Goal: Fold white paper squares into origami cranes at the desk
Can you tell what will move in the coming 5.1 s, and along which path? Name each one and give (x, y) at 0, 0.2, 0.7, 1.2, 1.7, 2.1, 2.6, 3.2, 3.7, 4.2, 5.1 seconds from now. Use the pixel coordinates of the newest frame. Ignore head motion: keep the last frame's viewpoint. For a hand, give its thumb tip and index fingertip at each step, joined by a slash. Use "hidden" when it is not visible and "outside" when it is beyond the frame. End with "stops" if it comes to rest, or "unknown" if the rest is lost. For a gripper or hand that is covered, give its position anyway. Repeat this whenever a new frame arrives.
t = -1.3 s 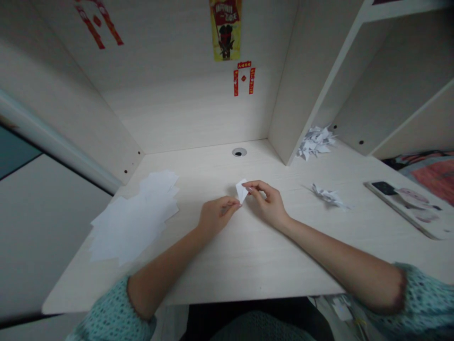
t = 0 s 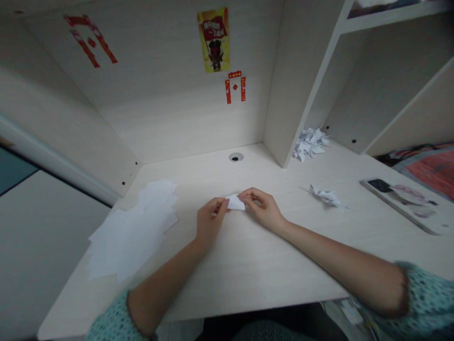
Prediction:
left hand: (229, 202)/(231, 206) (229, 202)/(231, 204) (228, 198)/(229, 204) (236, 207)/(229, 188) (237, 208)/(231, 190) (237, 208)/(232, 191) (240, 210)/(238, 202) (239, 210)/(237, 205) (241, 213)/(239, 207) (240, 211)/(239, 207) (235, 209)/(226, 191)
right hand: (244, 199)/(240, 199) (245, 203)/(239, 201) (241, 209)/(237, 206) (239, 207)/(239, 207) (245, 200)/(243, 200) (245, 206)/(240, 200) (249, 202)/(243, 201) (250, 200)/(243, 197) (247, 202)/(240, 197) (249, 204)/(237, 197) (243, 208)/(236, 196)

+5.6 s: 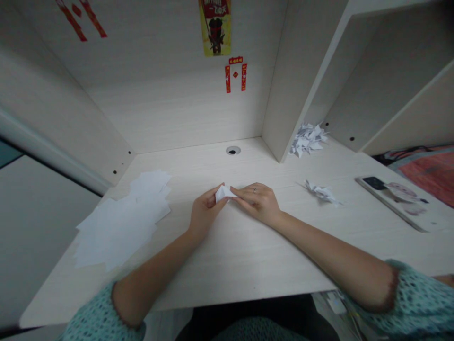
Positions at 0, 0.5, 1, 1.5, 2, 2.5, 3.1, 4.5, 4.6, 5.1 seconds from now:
right hand: (236, 199)/(228, 192) (237, 199)/(228, 190) (237, 201)/(227, 192) (240, 197)/(230, 189) (235, 197)/(233, 177) (232, 200)/(228, 194) (236, 197)/(231, 191) stops

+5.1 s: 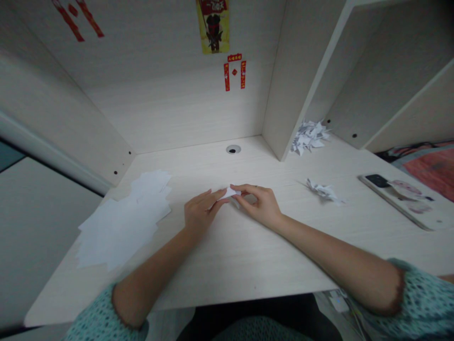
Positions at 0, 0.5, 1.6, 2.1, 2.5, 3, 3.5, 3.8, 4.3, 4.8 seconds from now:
right hand: (236, 196)/(231, 188) (236, 197)/(231, 188) (238, 197)/(233, 186) (236, 194)/(231, 191) (237, 195)/(230, 191) (236, 197)/(231, 192) (238, 197)/(234, 194) (237, 202)/(228, 197) (236, 205)/(226, 198) (236, 200)/(230, 193)

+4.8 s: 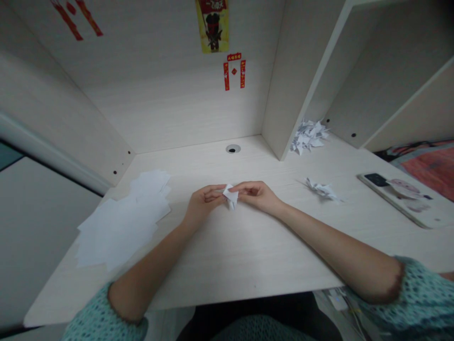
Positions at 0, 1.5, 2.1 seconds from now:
left hand: (228, 198)/(226, 188) (229, 198)/(229, 195) (231, 197)/(231, 200)

